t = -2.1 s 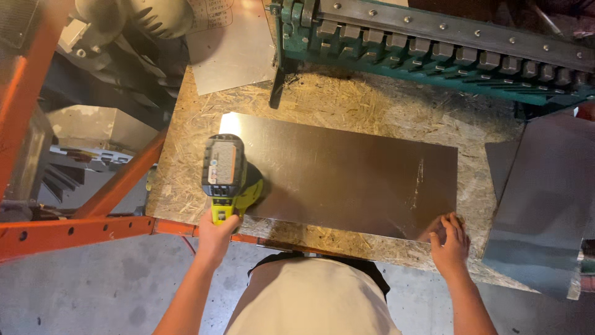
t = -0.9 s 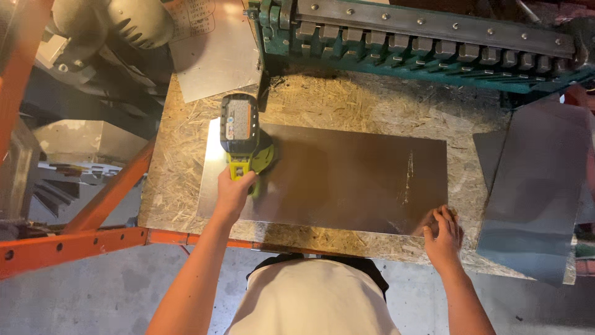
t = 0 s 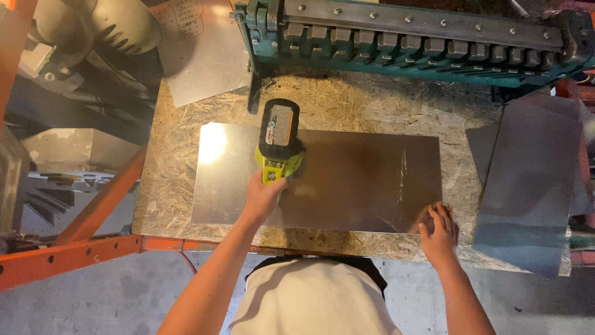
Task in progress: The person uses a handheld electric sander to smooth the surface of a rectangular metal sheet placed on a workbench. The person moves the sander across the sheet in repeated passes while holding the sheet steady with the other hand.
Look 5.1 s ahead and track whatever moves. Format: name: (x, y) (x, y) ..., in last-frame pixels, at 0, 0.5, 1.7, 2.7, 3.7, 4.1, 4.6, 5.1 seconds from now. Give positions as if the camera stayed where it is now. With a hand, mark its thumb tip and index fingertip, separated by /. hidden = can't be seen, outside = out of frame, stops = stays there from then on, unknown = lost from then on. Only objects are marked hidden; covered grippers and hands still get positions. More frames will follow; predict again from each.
yellow-green cordless sander with black battery: (279, 143) (277, 171) (306, 193) (309, 133) (348, 144) (344, 165) (342, 189) (352, 196)
left hand: (287, 183)/(278, 177) (282, 215)/(276, 209) (306, 239)/(295, 238) (317, 172)/(309, 166) (353, 182)/(346, 173) (347, 205)/(340, 198) (341, 235)/(339, 227) (350, 243)/(349, 235)
right hand: (421, 225)/(428, 207) (422, 226)/(429, 208) (424, 225)/(430, 209) (404, 229)/(429, 207) stops

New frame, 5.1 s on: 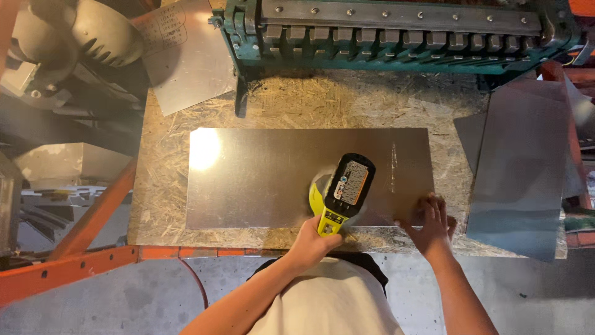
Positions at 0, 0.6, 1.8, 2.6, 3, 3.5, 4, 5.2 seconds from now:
yellow-green cordless sander with black battery: (341, 194) (363, 179) (371, 133) (414, 136) (415, 150) (395, 176) (383, 171) (448, 144)
left hand: (341, 241)/(340, 233) (361, 224)/(357, 217) (371, 172)/(368, 163) (408, 175)/(407, 167) (404, 191)/(402, 185) (383, 218)/(380, 213) (375, 214)/(374, 207) (441, 184)/(433, 177)
right hand: (397, 222)/(421, 199) (396, 221)/(421, 199) (396, 224)/(422, 201) (396, 221)/(421, 199) (397, 222)/(423, 198) (397, 220)/(425, 197) (419, 219)/(434, 196) (435, 222)/(438, 209)

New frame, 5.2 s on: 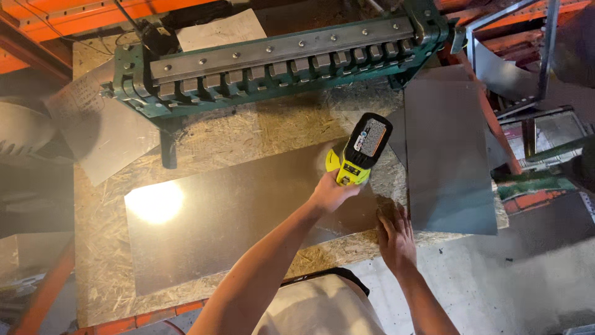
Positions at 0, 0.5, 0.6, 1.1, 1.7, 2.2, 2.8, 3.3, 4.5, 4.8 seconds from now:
yellow-green cordless sander with black battery: (360, 152) (368, 180) (371, 185) (368, 189) (339, 152) (330, 156) (335, 198) (309, 206) (270, 166) (276, 199)
left hand: (362, 191)/(356, 184) (366, 223)/(359, 215) (369, 228)/(363, 219) (367, 231)/(361, 222) (344, 193)/(339, 185) (337, 195)/(329, 190) (338, 241)/(332, 234) (312, 249)/(308, 243) (280, 204)/(281, 194) (280, 243)/(281, 236)
right hand: (377, 224)/(378, 210) (380, 230)/(396, 213) (377, 229)/(395, 214) (380, 229)/(392, 215) (370, 233)/(378, 219) (368, 230)/(380, 214) (368, 225)/(366, 207) (362, 228)/(367, 210) (357, 231)/(369, 209) (358, 231)/(368, 209)

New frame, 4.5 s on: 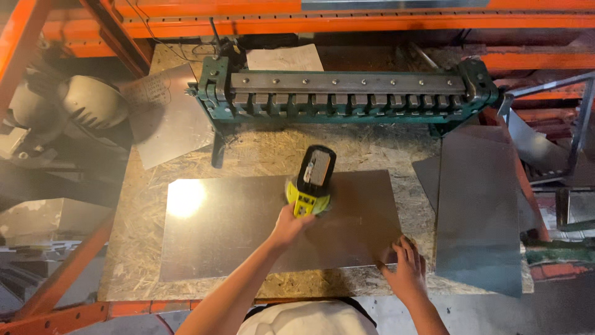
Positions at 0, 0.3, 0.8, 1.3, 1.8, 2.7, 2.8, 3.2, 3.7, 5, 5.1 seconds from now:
yellow-green cordless sander with black battery: (311, 182) (311, 214) (292, 225) (281, 190) (287, 178) (286, 234) (283, 236) (256, 236) (222, 232) (237, 192) (239, 198)
left hand: (314, 219)/(315, 211) (309, 257)/(309, 250) (293, 267)/(289, 264) (289, 229)/(287, 226) (294, 215)/(291, 212) (286, 279)/(280, 276) (283, 281)/(276, 276) (259, 280)/(255, 277) (231, 274)/(224, 274) (247, 228)/(243, 228) (247, 237)/(242, 236)
right hand: (378, 263)/(393, 244) (378, 263)/(392, 244) (376, 262)/(399, 238) (378, 263)/(393, 246) (378, 263)/(392, 245) (378, 261)/(389, 236) (378, 261)/(386, 238) (377, 261)/(383, 239) (361, 260)/(385, 238) stops

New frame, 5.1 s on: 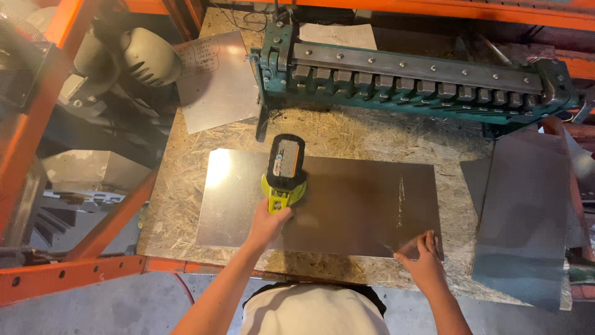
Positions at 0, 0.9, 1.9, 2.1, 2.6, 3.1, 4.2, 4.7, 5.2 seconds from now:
yellow-green cordless sander with black battery: (284, 173) (258, 214) (238, 169) (236, 157) (215, 153) (212, 180) (254, 203) (258, 171) (263, 153)
left hand: (289, 213)/(284, 211) (261, 257)/(255, 256) (251, 204)/(243, 204) (249, 192)/(241, 191) (231, 189)/(224, 190) (227, 217)/(219, 215) (258, 245)/(246, 247) (267, 207)/(262, 208) (272, 190)/(266, 189)

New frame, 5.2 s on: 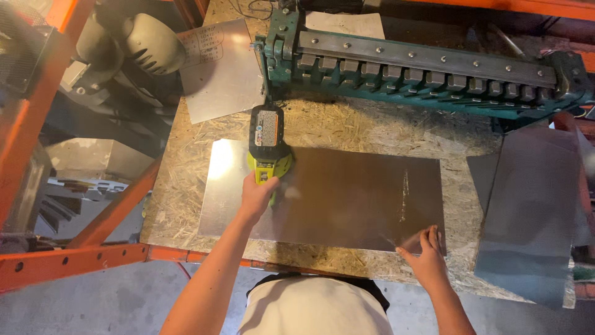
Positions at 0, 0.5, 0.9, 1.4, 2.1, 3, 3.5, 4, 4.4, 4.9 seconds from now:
yellow-green cordless sander with black battery: (268, 145) (284, 144) (294, 155) (296, 179) (295, 202) (321, 200) (325, 175) (327, 156) (339, 155) (365, 155)
left hand: (276, 182)/(270, 182) (293, 182)/(285, 181) (302, 193)/(300, 189) (299, 221)/(294, 220) (298, 247)/(290, 245) (319, 244)/(312, 242) (327, 216)/(321, 214) (328, 194)/(325, 193) (339, 193)/(334, 192) (366, 192)/(364, 188)

